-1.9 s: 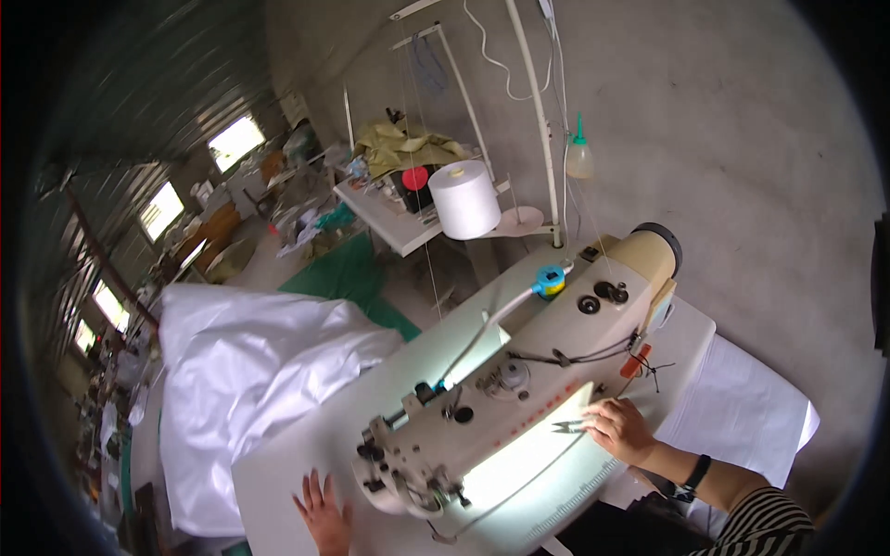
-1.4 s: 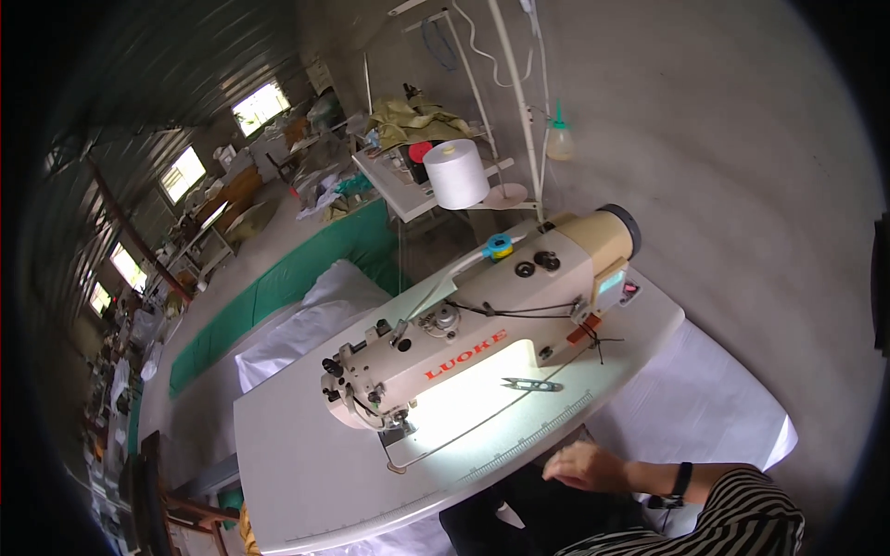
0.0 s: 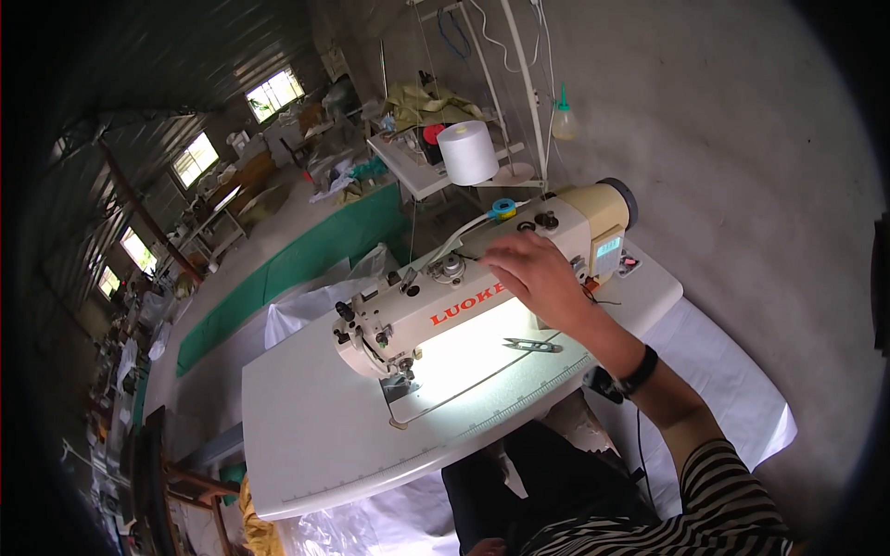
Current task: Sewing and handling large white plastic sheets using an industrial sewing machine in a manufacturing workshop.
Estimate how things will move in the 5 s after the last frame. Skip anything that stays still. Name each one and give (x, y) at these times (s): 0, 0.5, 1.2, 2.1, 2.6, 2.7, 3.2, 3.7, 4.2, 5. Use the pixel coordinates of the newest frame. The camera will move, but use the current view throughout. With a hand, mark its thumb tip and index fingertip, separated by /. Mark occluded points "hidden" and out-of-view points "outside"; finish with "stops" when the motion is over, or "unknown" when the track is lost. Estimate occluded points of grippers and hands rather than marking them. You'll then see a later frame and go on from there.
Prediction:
left hand: (504, 548)/(503, 543) (496, 546)/(496, 539) (496, 545)/(496, 540) (501, 544)/(498, 536) (490, 547)/(490, 543) (488, 550)/(486, 544) (478, 519)/(479, 514) (532, 268)/(521, 232) (621, 347)/(629, 313) (622, 359)/(614, 322)
right hand: (501, 275)/(494, 264) (461, 252)/(454, 249) (456, 253)/(458, 251) (517, 251)/(516, 244) (535, 242)/(529, 238) (533, 245)/(527, 239) (535, 268)/(537, 262) (625, 287)/(625, 274) (653, 282)/(657, 274) (668, 283)/(666, 280)

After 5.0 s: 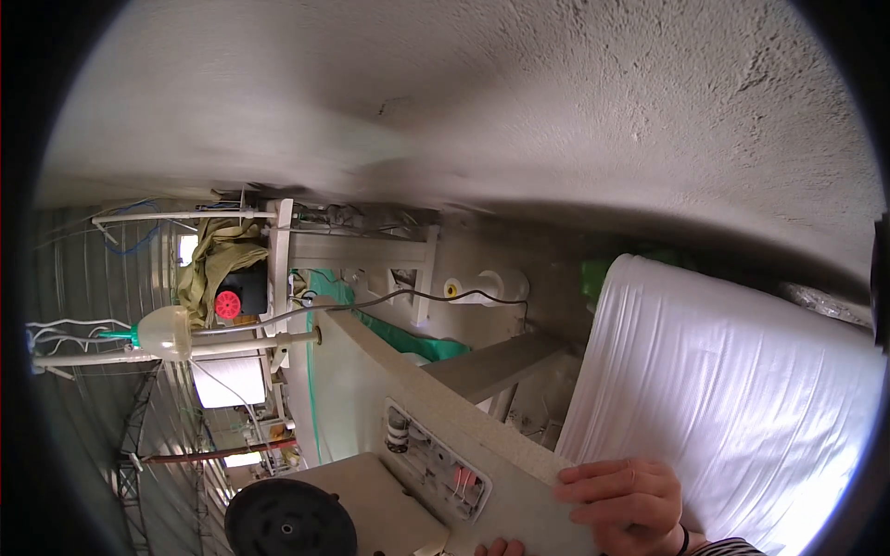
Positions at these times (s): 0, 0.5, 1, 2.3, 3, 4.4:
left hand: outside/(524, 553) outside/(560, 527) outside outside outside outside
right hand: (596, 510)/(586, 511) (627, 465)/(623, 466) (676, 398)/(676, 350) outside outside outside

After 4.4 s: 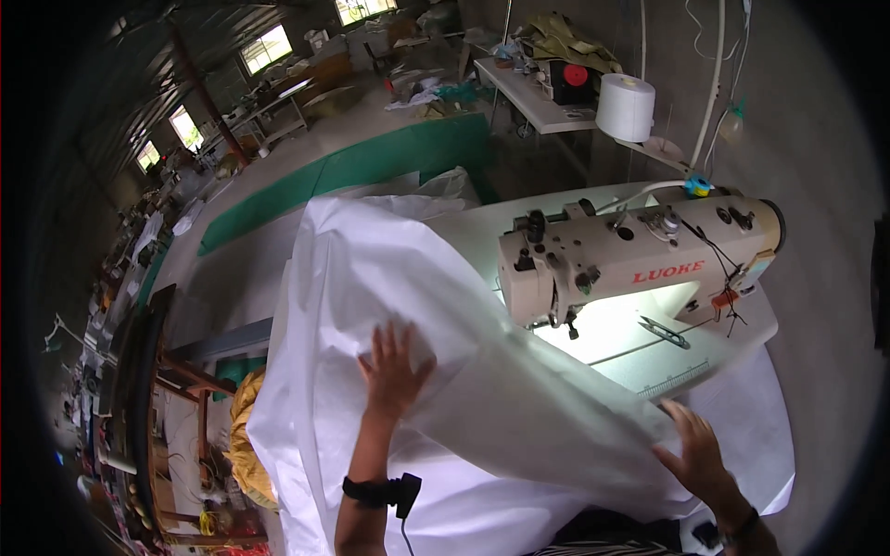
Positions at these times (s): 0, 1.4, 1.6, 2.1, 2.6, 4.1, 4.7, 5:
white woven plastic sheet: (445, 382) (381, 430) (400, 416) (377, 439) (415, 459) (396, 458) (385, 469) (387, 475)
clear plastic sheet: (333, 534) (333, 534) (333, 534) (333, 534) (333, 534) (339, 501) (330, 502) (316, 508)
left hand: (425, 363)/(401, 326) (241, 414)/(234, 404) (273, 381)/(258, 373) (274, 449)/(255, 439) (420, 461)/(426, 450) (406, 459)/(395, 457) (325, 511)/(328, 509) (343, 506)/(348, 502)
right hand: (653, 457)/(669, 409) (440, 372)/(438, 332) (451, 384)/(447, 345) (389, 370)/(385, 339) (414, 341)/(393, 319) (410, 343)/(385, 324) (402, 349)/(381, 328) (398, 353)/(382, 329)

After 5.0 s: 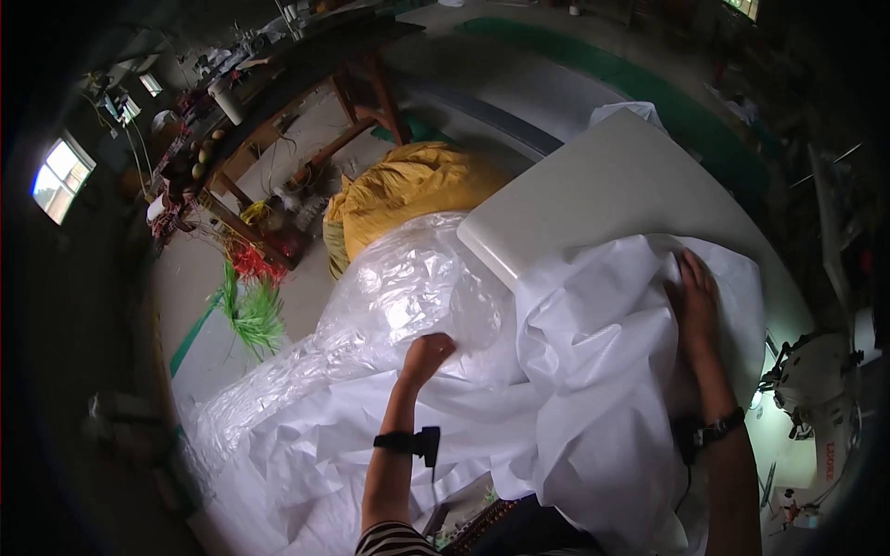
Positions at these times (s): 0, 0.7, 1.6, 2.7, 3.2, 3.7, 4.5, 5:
white woven plastic sheet: (591, 382) (635, 396) stops
clear plastic sheet: (403, 306) (397, 342) (349, 361) (256, 363) (336, 396) (225, 323) (419, 405) (411, 340)
left hand: (444, 335)/(450, 336) (394, 358)/(405, 364) (386, 450)/(385, 441) (45, 271)/(53, 238) (276, 277)/(281, 237) (88, 171)/(106, 148) (312, 415)/(320, 398) outside
right hand: (672, 287)/(683, 257) (457, 381)/(454, 372) (460, 333)/(478, 321) (648, 240)/(621, 239) (452, 303)/(423, 285) (426, 394)/(425, 347) (660, 435)/(648, 437) outside/(749, 541)

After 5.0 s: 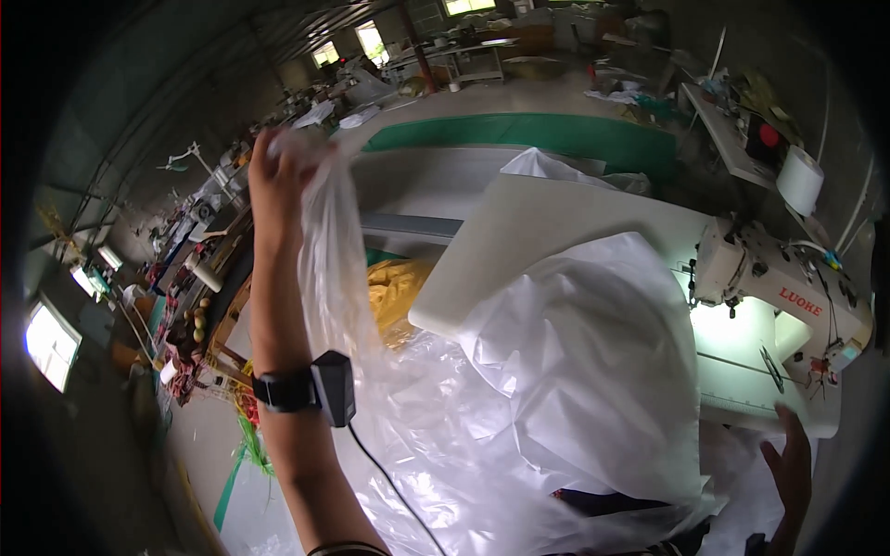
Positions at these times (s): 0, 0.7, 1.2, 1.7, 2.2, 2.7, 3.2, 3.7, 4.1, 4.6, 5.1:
white woven plastic sheet: (584, 368) (584, 368) (584, 368) (584, 368) (607, 412) (623, 427) (626, 428) (628, 429) (624, 427) stops
clear plastic sheet: (389, 382) (506, 329) (587, 376) (583, 423) (584, 418) (605, 418) (606, 419) (606, 429) (604, 427) (599, 423) (596, 430)
left hand: (286, 156)/(282, 133) (471, 103)/(469, 91) (613, 262)/(611, 237) (631, 323)/(631, 285) (616, 283)/(619, 276) (673, 323)/(673, 320) (668, 320)/(669, 317) (681, 344)/(691, 337) (669, 350)/(678, 340) (673, 349)/(679, 320) (672, 345)/(678, 318)
right hand: (752, 467)/(774, 417) (623, 491)/(611, 500) (677, 455)/(692, 442) (699, 455)/(710, 446) (657, 409)/(668, 381) (680, 464)/(692, 448) (660, 444)/(655, 444) (672, 441)/(685, 415) (664, 446)/(677, 411) (671, 419)/(679, 388) (675, 414)/(681, 385)

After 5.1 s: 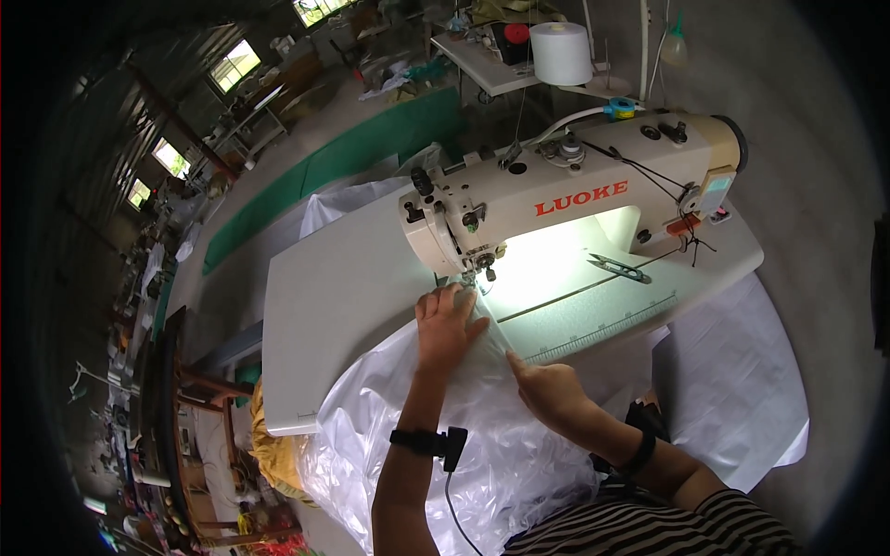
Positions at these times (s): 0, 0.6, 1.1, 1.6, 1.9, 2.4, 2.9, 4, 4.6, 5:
white woven plastic sheet: (470, 424) (469, 415) (443, 391) (435, 399) (454, 408) (447, 405) (444, 406) (442, 410) (441, 414) (436, 424)
clear plastic sheet: (452, 445) (448, 429) (435, 413) (428, 421) (434, 422) (429, 427) (438, 427) (430, 431) (429, 435) (423, 445)
left hand: (482, 321)/(470, 293) (471, 327)/(467, 305) (407, 331)/(395, 304) (463, 336)/(476, 313) (471, 336)/(484, 315) (470, 336)/(484, 311) (467, 334)/(476, 304) (392, 364)/(382, 338) (567, 503)/(570, 495) (502, 391)/(490, 356)
right hand: (529, 381)/(515, 352) (529, 378)/(516, 347) (493, 352)/(477, 323) (495, 345)/(486, 321) (507, 316)/(498, 307) (491, 295)/(483, 282) (504, 352)/(488, 325) (559, 474)/(558, 471) (569, 445)/(562, 412) (574, 439)/(570, 399)

